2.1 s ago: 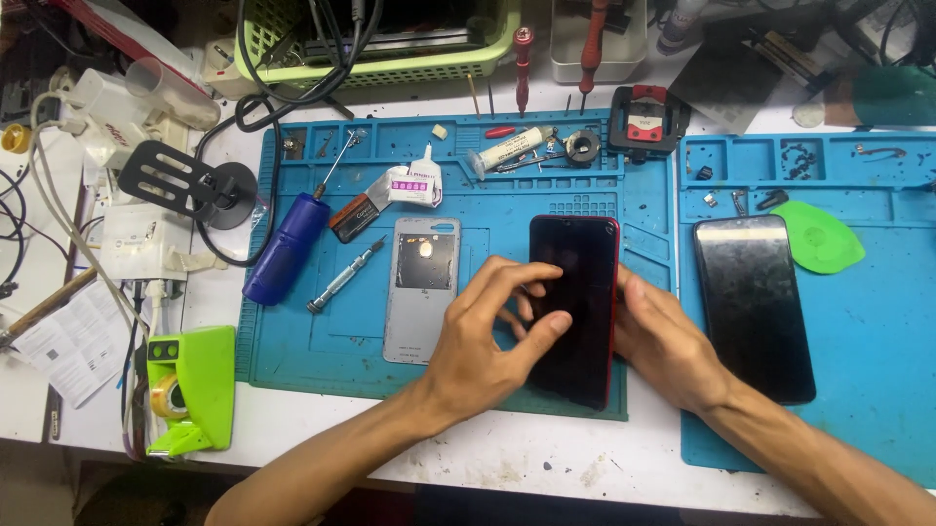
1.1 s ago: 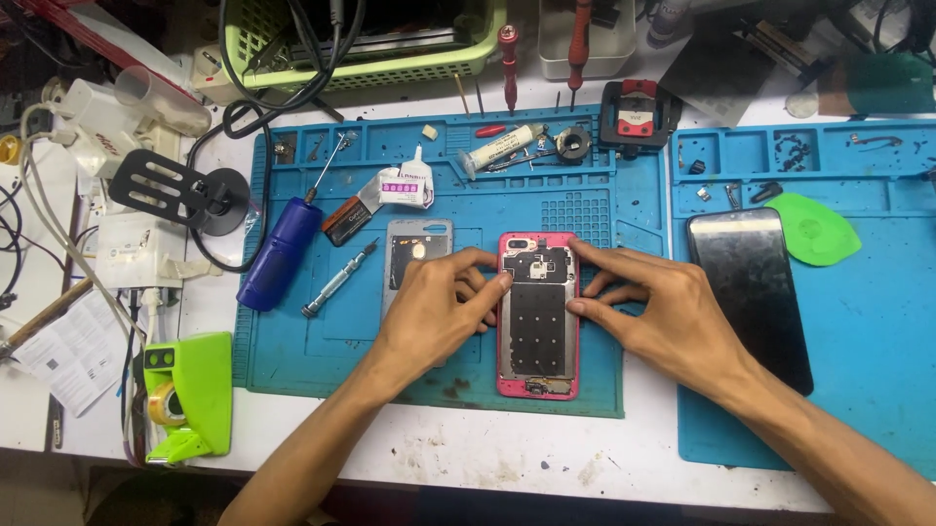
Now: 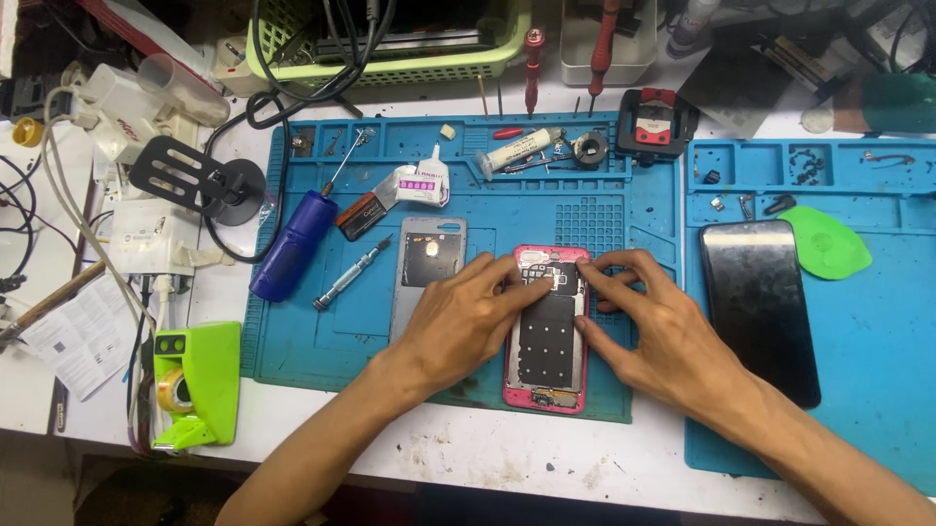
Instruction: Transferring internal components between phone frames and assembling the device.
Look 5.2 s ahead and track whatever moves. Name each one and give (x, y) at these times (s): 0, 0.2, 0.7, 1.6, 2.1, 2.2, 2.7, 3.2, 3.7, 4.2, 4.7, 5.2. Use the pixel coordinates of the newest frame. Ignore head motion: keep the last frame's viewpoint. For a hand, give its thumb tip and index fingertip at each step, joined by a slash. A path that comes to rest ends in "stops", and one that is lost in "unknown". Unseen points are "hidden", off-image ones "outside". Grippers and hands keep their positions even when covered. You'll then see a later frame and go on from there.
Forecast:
small silver precision screwdriver: (350, 275) (350, 275) (350, 275) (351, 272) (352, 271) (353, 262) (379, 269) (399, 280) (385, 297) (522, 311) (525, 298) (528, 296)
left hand: (522, 309)/(545, 281) (512, 313)/(545, 291) (518, 324)/(539, 298) (390, 201)/(373, 221) (359, 282)/(348, 264) (352, 271)/(345, 264) (379, 276)/(380, 260) (400, 289)/(402, 269) (392, 305)/(396, 293) (517, 314)/(524, 316) (520, 301)/(524, 307) (520, 295)/(525, 296)
right hand: (582, 328)/(577, 265) (580, 328)/(577, 265) (582, 329)/(576, 267) (544, 371)/(540, 279) (537, 403)/(508, 327) (538, 402)/(512, 325) (540, 403)/(512, 326) (539, 402)/(512, 323) (540, 402)/(515, 323) (572, 324)/(559, 318) (580, 313)/(573, 299) (581, 308)/(573, 301)

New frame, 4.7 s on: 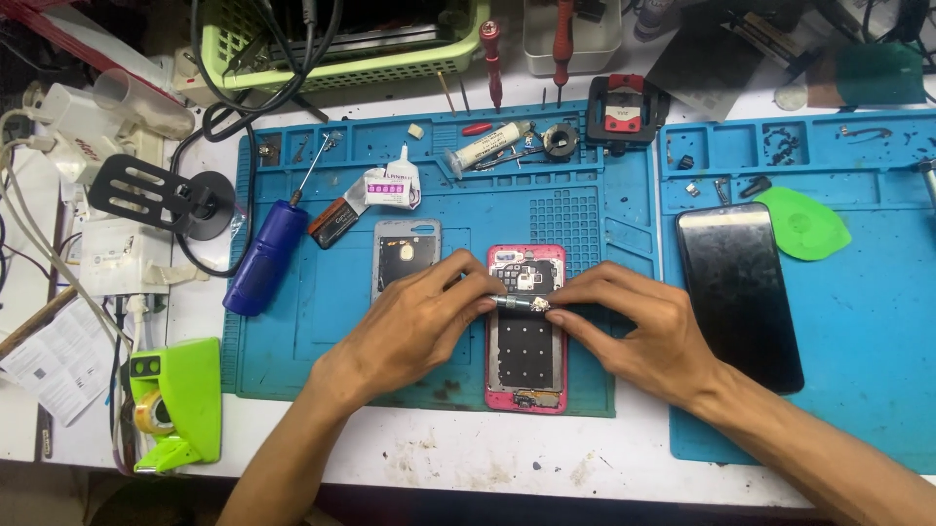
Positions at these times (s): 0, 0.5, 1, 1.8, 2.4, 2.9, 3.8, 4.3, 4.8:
left hand: (491, 303)/(497, 309) (492, 297)/(497, 298) (496, 301)/(498, 304) (490, 299)/(484, 311) (494, 307)/(497, 302) (490, 285)/(495, 283) (484, 289)/(505, 280) stops

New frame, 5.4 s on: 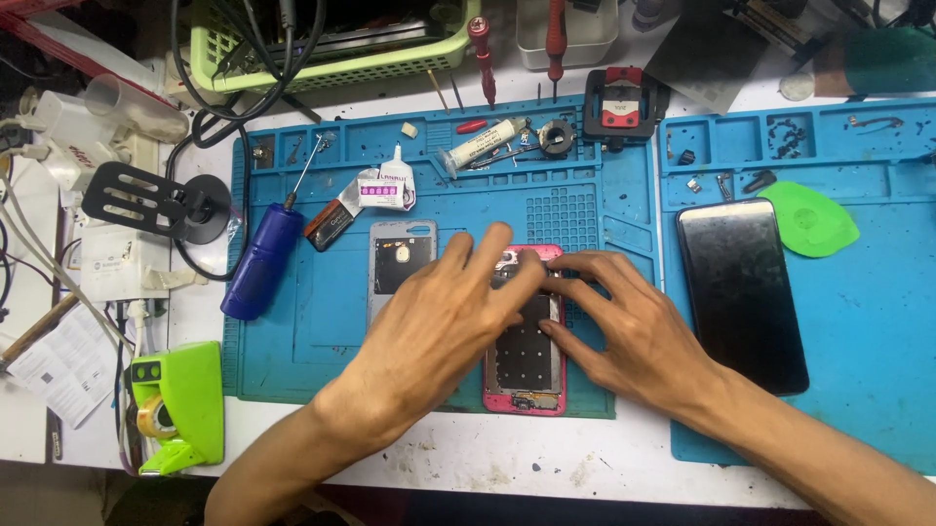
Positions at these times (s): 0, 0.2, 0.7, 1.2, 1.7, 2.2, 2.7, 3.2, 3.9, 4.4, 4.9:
left hand: (505, 309)/(516, 260) (469, 277)/(489, 285) (474, 295)/(518, 269) (501, 279)/(519, 278) (499, 270)/(500, 271) (499, 284)/(511, 288) (480, 292)/(499, 290) (512, 295)/(499, 298) (504, 297)/(507, 295) (539, 293)/(485, 301) (547, 294)/(491, 305)
right hand: (544, 329)/(546, 282) (544, 330)/(543, 280) (545, 324)/(548, 284) (545, 322)/(550, 287) (544, 323)/(544, 282) (543, 321)/(550, 285) (545, 322)/(547, 290) (547, 328)/(551, 304) (556, 322)/(558, 308) (574, 310)/(571, 300) (580, 306)/(574, 297)

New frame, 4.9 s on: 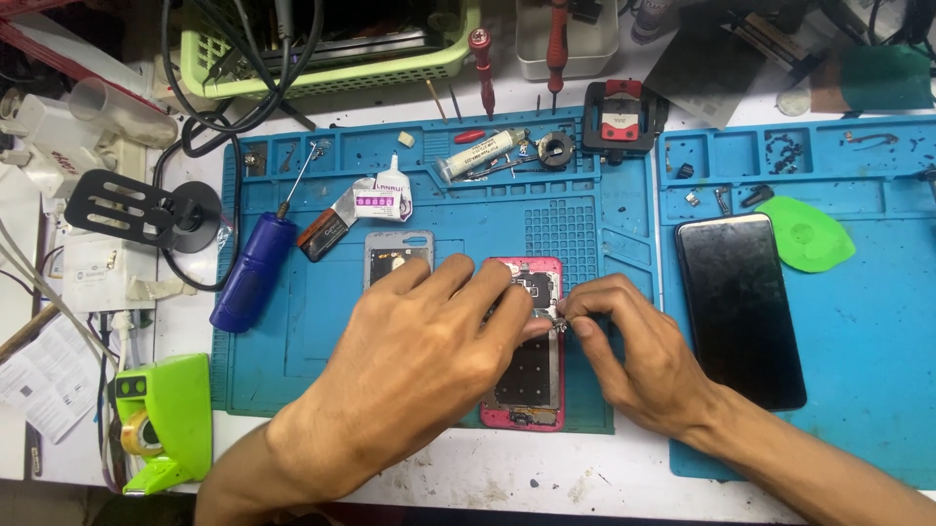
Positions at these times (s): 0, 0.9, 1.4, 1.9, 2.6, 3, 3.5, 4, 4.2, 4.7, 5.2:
left hand: (549, 314)/(491, 325) (439, 297)/(457, 302) (418, 299)/(452, 292) (420, 303)/(475, 274) (446, 291)/(474, 273) (433, 297)/(475, 275) (443, 284)/(462, 281) (534, 310)/(499, 308) (535, 313)/(503, 308) (538, 313)/(498, 313) (543, 309)/(500, 309)
right hand: (579, 323)/(574, 314) (556, 334)/(559, 281) (550, 341)/(549, 291) (549, 338)/(548, 293) (551, 336)/(546, 298) (551, 336)/(546, 298) (552, 337)/(547, 298) (553, 341)/(560, 312) (559, 333)/(562, 313) (567, 327)/(566, 317) (570, 322)/(568, 313)

